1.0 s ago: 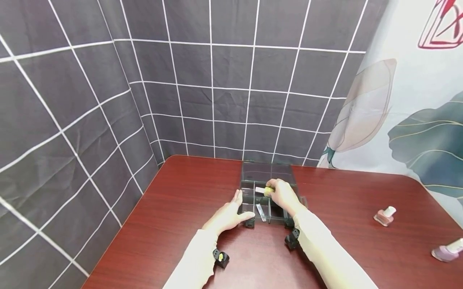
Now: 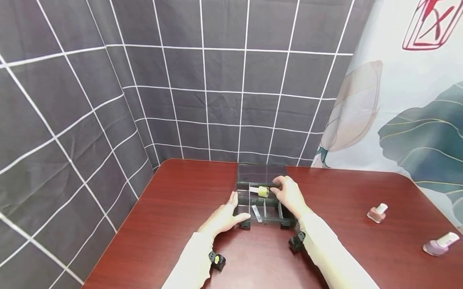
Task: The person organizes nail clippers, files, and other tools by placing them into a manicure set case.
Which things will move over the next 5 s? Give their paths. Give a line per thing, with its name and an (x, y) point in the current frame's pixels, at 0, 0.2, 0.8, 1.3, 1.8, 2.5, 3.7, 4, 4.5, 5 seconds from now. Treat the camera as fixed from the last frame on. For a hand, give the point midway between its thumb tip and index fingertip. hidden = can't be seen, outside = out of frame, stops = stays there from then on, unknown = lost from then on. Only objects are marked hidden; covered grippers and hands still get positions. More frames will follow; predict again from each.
pink nail polish bottle: (377, 214) (377, 214) (377, 214) (377, 214) (377, 214) hidden (379, 212) (376, 211) (362, 203) (334, 196)
right hand: (276, 187) (281, 186) (299, 188) (319, 192) (336, 199) (374, 211) (382, 215) (377, 213) (363, 207) (338, 200)

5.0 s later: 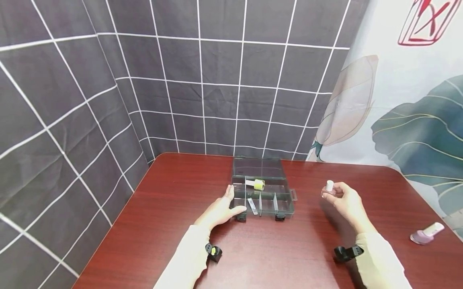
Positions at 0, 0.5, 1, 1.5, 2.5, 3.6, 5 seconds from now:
pink nail polish bottle: (328, 189) (309, 184) (291, 181) (278, 179) (258, 185) stops
right hand: (332, 193) (312, 187) (294, 185) (280, 184) (264, 188) (279, 185) (319, 193)

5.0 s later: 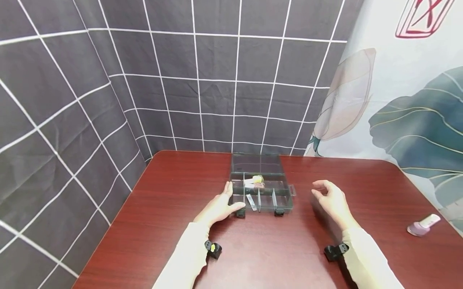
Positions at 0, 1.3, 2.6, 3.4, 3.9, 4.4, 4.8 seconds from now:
purple nail polish bottle: (422, 226) (422, 226) (426, 226) (422, 221) (395, 205) (367, 194) (348, 188)
right hand: (317, 188) (385, 200) (425, 222) (421, 222) (396, 203) (366, 196) (350, 191)

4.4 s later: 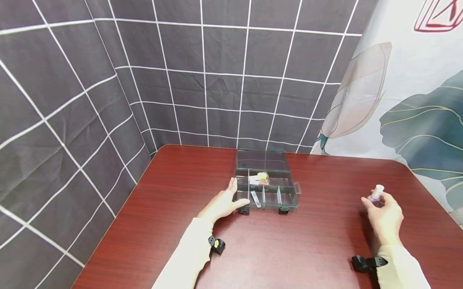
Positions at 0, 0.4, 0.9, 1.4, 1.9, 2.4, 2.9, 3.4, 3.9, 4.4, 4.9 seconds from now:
purple nail polish bottle: (375, 195) (356, 188) (335, 183) (314, 177) (299, 172) (284, 173) (278, 176) (278, 183) stops
left hand: (245, 189) (245, 189) (245, 189) (246, 189) (245, 189) (245, 189) (245, 189) (245, 188) (245, 189) (242, 184) (233, 165)
right hand: (374, 197) (358, 192) (337, 186) (317, 181) (302, 177) (288, 177) (283, 179) (283, 182) (287, 177) (297, 172) (297, 169)

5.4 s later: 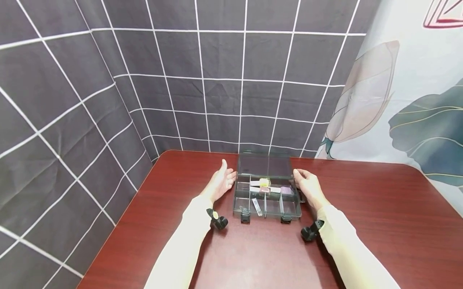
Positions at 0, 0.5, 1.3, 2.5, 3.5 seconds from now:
left hand: (232, 165) (231, 156) (240, 169) (245, 207) (251, 207)
right hand: (299, 170) (302, 160) (303, 173) (293, 210) (287, 208)

